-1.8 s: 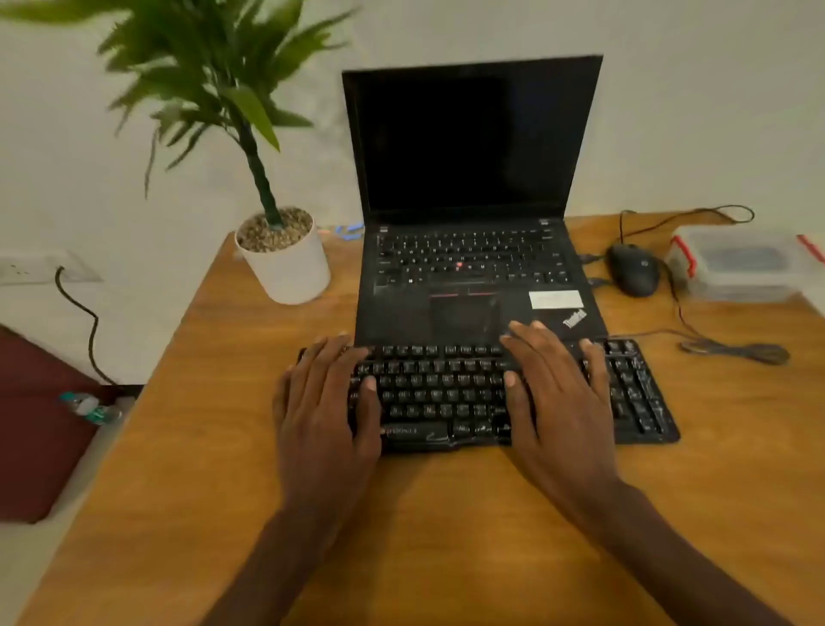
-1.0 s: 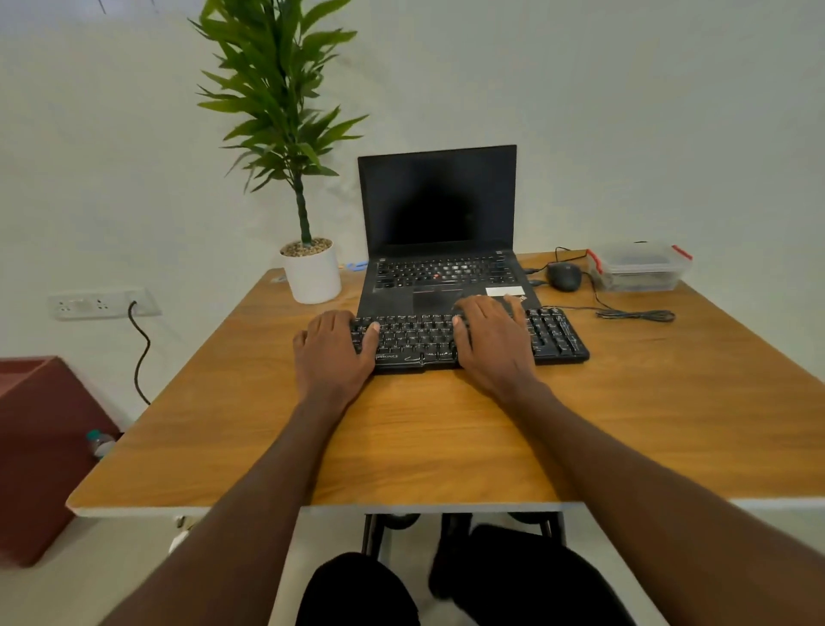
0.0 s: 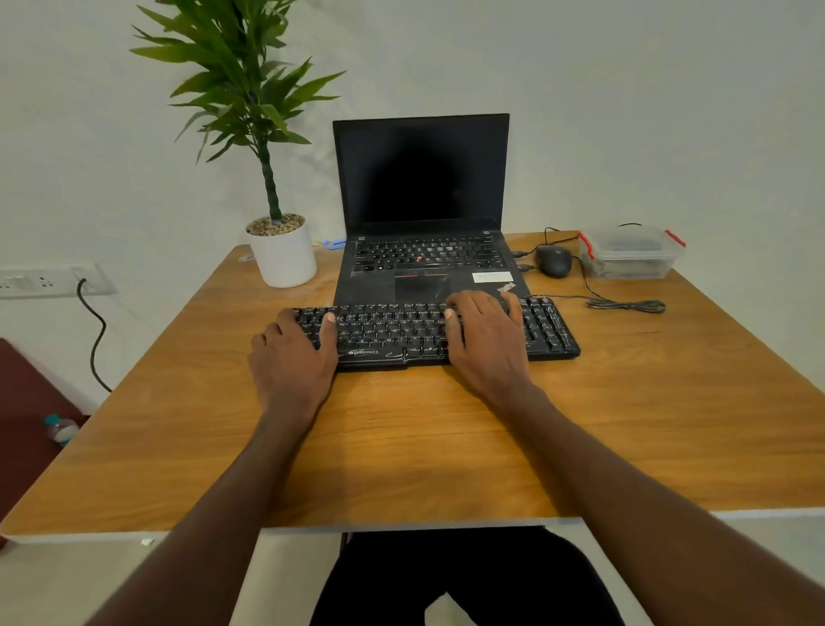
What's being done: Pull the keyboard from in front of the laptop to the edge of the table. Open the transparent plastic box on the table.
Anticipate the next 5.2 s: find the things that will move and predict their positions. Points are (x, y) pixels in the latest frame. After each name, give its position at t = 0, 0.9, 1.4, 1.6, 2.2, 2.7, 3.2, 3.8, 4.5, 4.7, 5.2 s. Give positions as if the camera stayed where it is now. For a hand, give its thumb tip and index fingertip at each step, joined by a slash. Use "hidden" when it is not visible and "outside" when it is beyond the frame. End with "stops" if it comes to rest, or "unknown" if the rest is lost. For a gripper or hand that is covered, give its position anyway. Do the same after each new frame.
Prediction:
black external keyboard: (428, 332) (427, 332) (434, 345) (440, 384) (438, 416) (429, 417) (415, 418) stops
transparent plastic box with red latches: (630, 257) (630, 257) (630, 257) (630, 257) (630, 257) (630, 257) (630, 257) (630, 257) (662, 266) (695, 310) (697, 351)
transparent plastic lid: (632, 243) (632, 243) (632, 243) (632, 243) (632, 243) (632, 243) (632, 243) (632, 243) (665, 245) (697, 282) (692, 328)
left hand: (328, 315)/(291, 320) (318, 316)/(287, 316) (297, 322)/(276, 318) (285, 359)/(266, 353) (273, 406)/(251, 386) (276, 409)/(250, 390) (385, 381)/(375, 357) (601, 258)/(612, 261) (659, 245)/(635, 246) (672, 294)/(657, 275) (665, 336)/(644, 327)
right hand: (453, 308)/(450, 306) (473, 303)/(469, 298) (573, 323)/(577, 322) (604, 367)/(606, 357) (621, 400)/(621, 389) (610, 401)/(611, 389) (628, 386)/(633, 359) (691, 269)/(689, 258) (721, 256)/(708, 248) (791, 311)/(768, 296) (797, 354)/(778, 329)

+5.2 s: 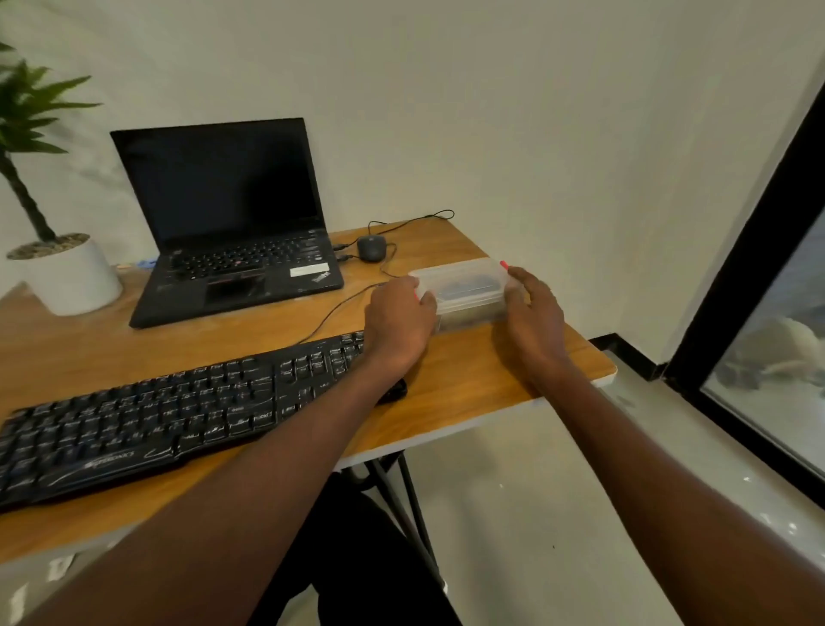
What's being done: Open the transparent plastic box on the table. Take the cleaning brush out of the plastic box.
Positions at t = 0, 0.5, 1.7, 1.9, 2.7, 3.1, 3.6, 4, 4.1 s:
transparent plastic lid: (460, 281) (461, 280) (466, 268) (474, 266) (494, 344) stops
left hand: (427, 289)/(418, 286) (442, 307)/(423, 304) (457, 301)/(421, 247) (441, 289)/(428, 235) (450, 380)/(477, 356) (441, 312)/(437, 282) (443, 312)/(433, 307) (450, 319)/(437, 310) (446, 319)/(437, 313)
right hand: (517, 284)/(510, 268) (514, 282)/(511, 264) (516, 280)/(523, 264) (519, 285)/(530, 262) (547, 320)/(541, 323) (512, 277)/(504, 274) (442, 286)/(467, 261) (446, 270)/(474, 263) (447, 274)/(473, 261)

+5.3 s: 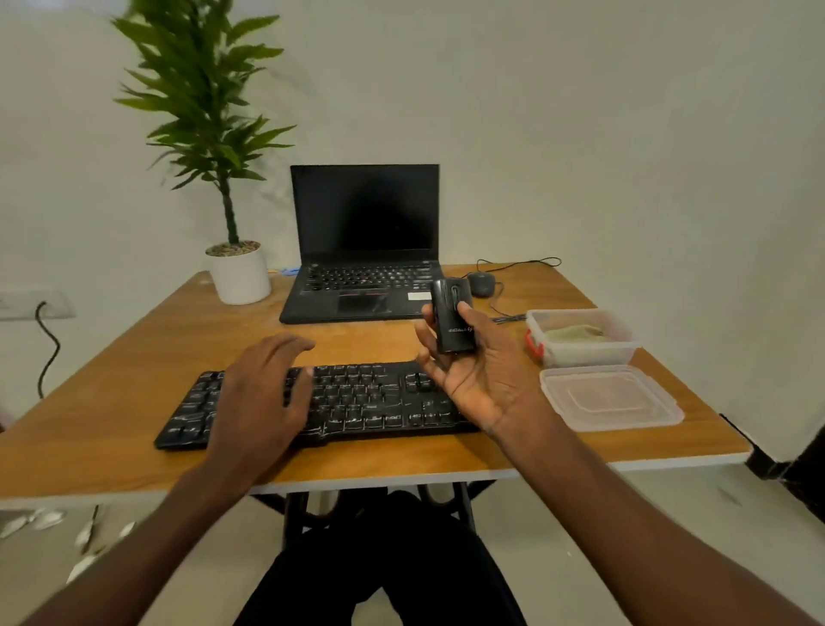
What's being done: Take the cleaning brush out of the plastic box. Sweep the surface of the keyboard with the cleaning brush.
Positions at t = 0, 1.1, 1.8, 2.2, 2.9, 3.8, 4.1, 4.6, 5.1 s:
black cleaning brush: (452, 315) (353, 341) (217, 326) (206, 340) (204, 341) (194, 342) (195, 338) (209, 343) (219, 339)
left hand: (300, 366)/(302, 343) (191, 387)/(181, 374) (218, 451)/(194, 351) (205, 455)/(185, 349) (203, 453)/(185, 352) (205, 453)/(186, 351) (207, 450)/(187, 349) (209, 447)/(188, 350) (203, 451)/(191, 351)
right hand: (452, 309)/(433, 305) (342, 355)/(359, 328) (213, 319)/(209, 284) (206, 357)/(179, 307) (207, 358)/(173, 315) (198, 359)/(169, 316) (190, 356)/(170, 309) (205, 345)/(175, 313) (216, 336)/(184, 306)

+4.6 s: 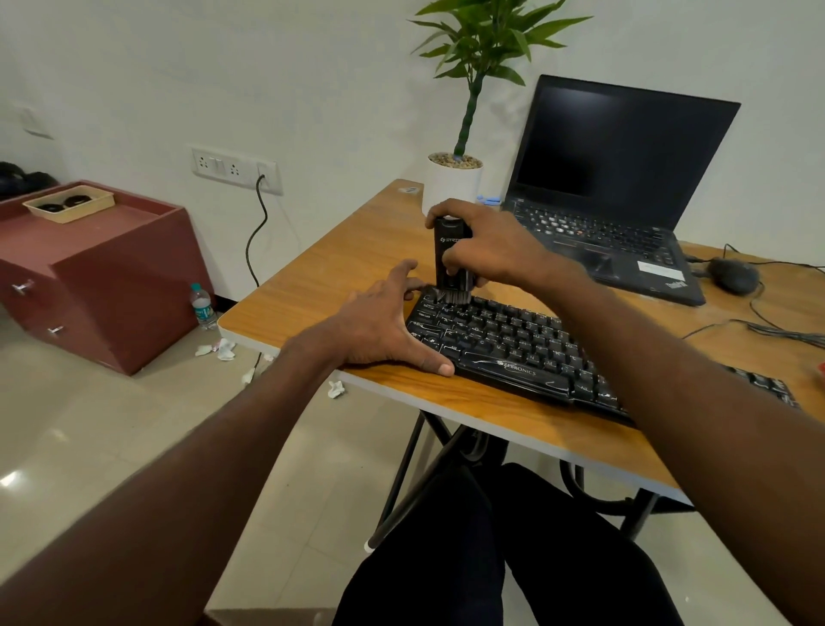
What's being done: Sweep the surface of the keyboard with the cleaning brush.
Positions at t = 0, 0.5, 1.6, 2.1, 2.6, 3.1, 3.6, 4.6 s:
black cleaning brush: (454, 258) (461, 257) (489, 261) (479, 262) (449, 253) (492, 265) (469, 253) (526, 276)
left hand: (453, 368)/(424, 259) (449, 371)/(427, 261) (452, 371)/(431, 269) (451, 372)/(430, 271) (452, 370)/(429, 269) (451, 371)/(427, 270) (452, 372)/(427, 265) (490, 351)/(443, 266)
right hand: (449, 260)/(429, 217) (459, 253)/(436, 212) (495, 275)/(479, 225) (482, 276)/(467, 224) (453, 268)/(438, 217) (489, 262)/(467, 236) (464, 255)/(448, 212) (524, 278)/(503, 228)

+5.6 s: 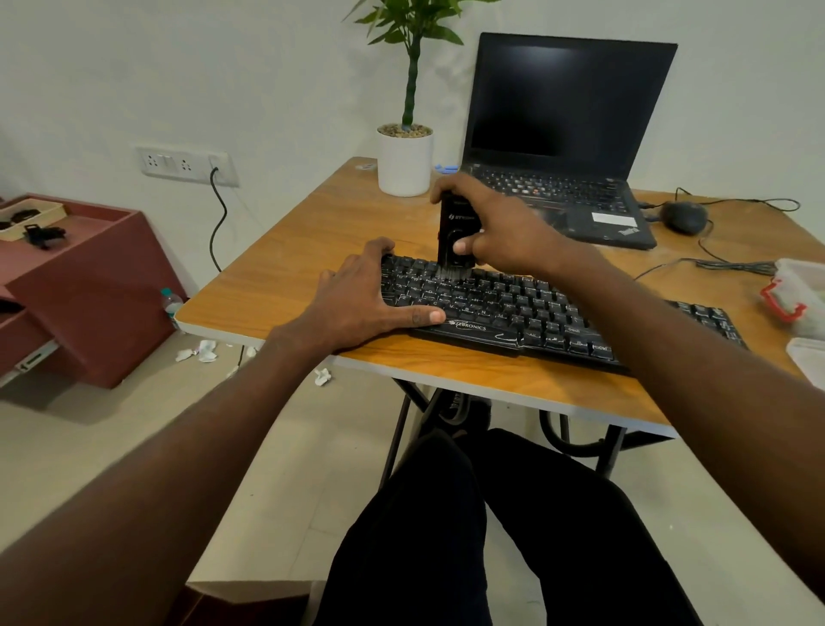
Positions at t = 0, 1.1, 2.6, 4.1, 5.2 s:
black cleaning brush: (458, 235) (517, 238) (495, 231) (579, 234) (544, 247)
left hand: (444, 309)/(395, 247) (445, 306)/(395, 251) (443, 308)/(396, 251) (484, 288)/(469, 281) (482, 287)/(468, 283)
right hand: (465, 240)/(442, 193) (518, 233)/(496, 193) (492, 242)/(470, 187) (581, 251)/(594, 178) (555, 255)/(538, 193)

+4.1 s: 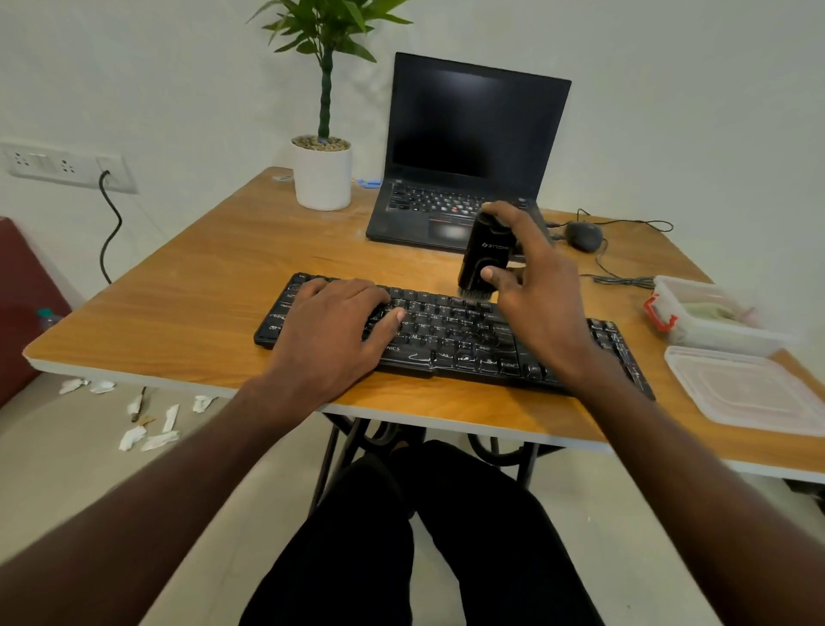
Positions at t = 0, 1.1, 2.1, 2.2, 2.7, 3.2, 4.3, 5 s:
black cleaning brush: (486, 256) (456, 267) (480, 265) (486, 258) (485, 254) (565, 278) (586, 286) (577, 295)
left hand: (396, 309)/(385, 301) (395, 308)/(384, 303) (396, 309)/(384, 305) (396, 309)/(384, 305) (396, 308)/(383, 305) (412, 306)/(390, 297) (478, 326)/(451, 312) (476, 324)/(451, 312)
right hand: (489, 271)/(496, 203) (467, 275)/(448, 214) (490, 275)/(479, 225) (494, 269)/(482, 218) (500, 277)/(492, 228) (568, 295)/(568, 235) (590, 309)/(604, 248) (580, 314)/(591, 253)

